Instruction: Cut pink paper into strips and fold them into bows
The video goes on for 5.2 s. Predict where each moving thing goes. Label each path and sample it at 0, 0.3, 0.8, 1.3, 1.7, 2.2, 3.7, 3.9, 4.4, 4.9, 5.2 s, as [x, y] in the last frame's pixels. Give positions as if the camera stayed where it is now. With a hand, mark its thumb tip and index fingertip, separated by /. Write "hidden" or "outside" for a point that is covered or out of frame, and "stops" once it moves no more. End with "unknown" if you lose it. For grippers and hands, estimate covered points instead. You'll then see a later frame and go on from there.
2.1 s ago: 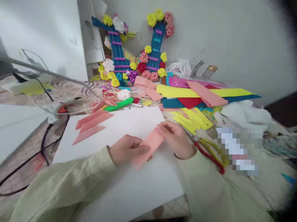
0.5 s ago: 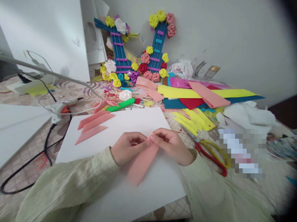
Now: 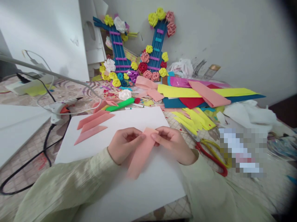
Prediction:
pink paper strip: [142, 154] [142, 153] [143, 152] [143, 154] [144, 150] [150, 139] [149, 132] [149, 132] [149, 133] stops
left hand: [146, 136]/[145, 140] [145, 135]/[144, 139] [145, 135]/[144, 138] [144, 133]/[143, 137] [145, 133]/[145, 134] [150, 143]/[146, 149] [148, 138]/[141, 147] [148, 139]/[140, 148] [148, 139]/[145, 147] stops
right hand: [154, 136]/[153, 138] [154, 134]/[155, 136] [156, 131]/[154, 134] [152, 136]/[151, 142] [152, 136]/[150, 142] [158, 129]/[156, 134] [152, 136]/[152, 141] [152, 136]/[152, 141] [152, 137]/[152, 142] [150, 140]/[150, 145] [150, 141]/[149, 145]

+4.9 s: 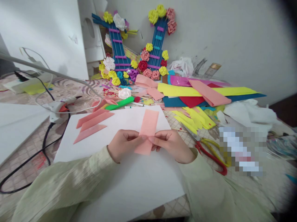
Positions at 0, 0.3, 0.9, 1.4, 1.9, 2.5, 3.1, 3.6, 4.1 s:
pink paper strip: [148, 132] [147, 132] [146, 132] [144, 132] [142, 134] [137, 136] [133, 147] [139, 159] [135, 148]
left hand: [147, 137]/[146, 144] [147, 137]/[146, 144] [146, 135]/[144, 144] [145, 133]/[137, 143] [142, 131]/[139, 139] [147, 139]/[144, 144] [137, 122]/[135, 126] [144, 133]/[145, 135] [135, 124]/[136, 124]
right hand: [150, 139]/[150, 144] [150, 140]/[148, 144] [148, 142]/[148, 149] [146, 148]/[145, 149] [147, 151]/[146, 149] [144, 160]/[143, 155] [143, 170]/[141, 163] [144, 149]/[142, 147] [142, 152]/[143, 156]

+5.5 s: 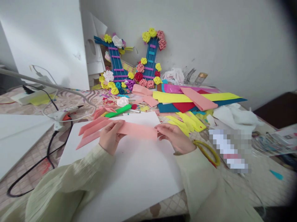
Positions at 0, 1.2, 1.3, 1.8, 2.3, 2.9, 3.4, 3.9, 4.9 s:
pink paper strip: [139, 131] [142, 147] [142, 147] [143, 150] [143, 153] [142, 153] [141, 153] [140, 156] [136, 158]
left hand: [124, 122]/[124, 122] [142, 140]/[140, 143] [143, 140]/[141, 143] [143, 142]/[142, 135] [145, 145]/[146, 134] [139, 141]/[141, 139] [141, 140]/[143, 142] stops
right hand: [158, 129]/[155, 129] [155, 135]/[154, 137] [154, 134]/[153, 138] [149, 140]/[152, 145] [148, 142]/[150, 147] [150, 137]/[154, 143] [150, 136]/[151, 138] [150, 138]/[150, 138] [147, 146]/[145, 147]

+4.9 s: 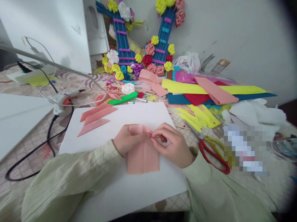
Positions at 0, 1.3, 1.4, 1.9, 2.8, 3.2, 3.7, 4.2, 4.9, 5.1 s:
left hand: [152, 134]/[153, 137] [158, 142]/[159, 143] [158, 142]/[158, 143] [155, 142]/[157, 143] [154, 145]/[152, 148] [153, 144]/[151, 148] [150, 143]/[147, 148] [153, 140]/[151, 141] [152, 138]/[150, 139] [150, 138]/[149, 138]
right hand: [155, 139]/[154, 140] [155, 136]/[155, 138] [154, 136]/[155, 138] [155, 135]/[154, 137] [155, 133]/[153, 137] [155, 133]/[154, 137] [155, 134]/[152, 135] [154, 135]/[150, 137] stops

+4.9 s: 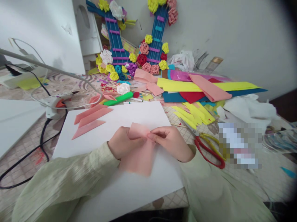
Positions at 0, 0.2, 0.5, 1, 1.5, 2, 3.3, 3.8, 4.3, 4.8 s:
pink paper strip: [139, 150] [138, 149] [137, 147] [138, 152] [140, 153] [136, 149] [145, 157] [146, 155] [144, 158] [142, 159]
left hand: [147, 138]/[146, 139] [145, 138]/[145, 138] [143, 136]/[140, 138] [147, 139]/[146, 140] [148, 140]/[144, 145] [146, 136]/[143, 139] [148, 137]/[149, 135] [147, 137]/[144, 130] [149, 142]/[147, 134] [148, 141]/[147, 135]
right hand: [150, 135]/[148, 139] [150, 136]/[148, 139] [151, 135]/[149, 136] [149, 135]/[146, 133] [149, 135]/[148, 139] [149, 138]/[148, 141] [152, 134]/[148, 137] [152, 134]/[150, 136] [149, 137]/[148, 139] [150, 138]/[144, 139]

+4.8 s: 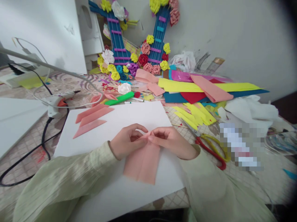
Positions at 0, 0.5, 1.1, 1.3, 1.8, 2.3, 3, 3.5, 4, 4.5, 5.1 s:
left hand: [149, 141]/[148, 135] [149, 142]/[148, 136] [149, 142]/[147, 136] [149, 141]/[148, 135] [149, 143]/[147, 135] [149, 142]/[147, 135] [149, 143]/[147, 135] [149, 143]/[148, 135] [149, 139]/[148, 142] [148, 138]/[147, 143] [147, 139]/[146, 142]

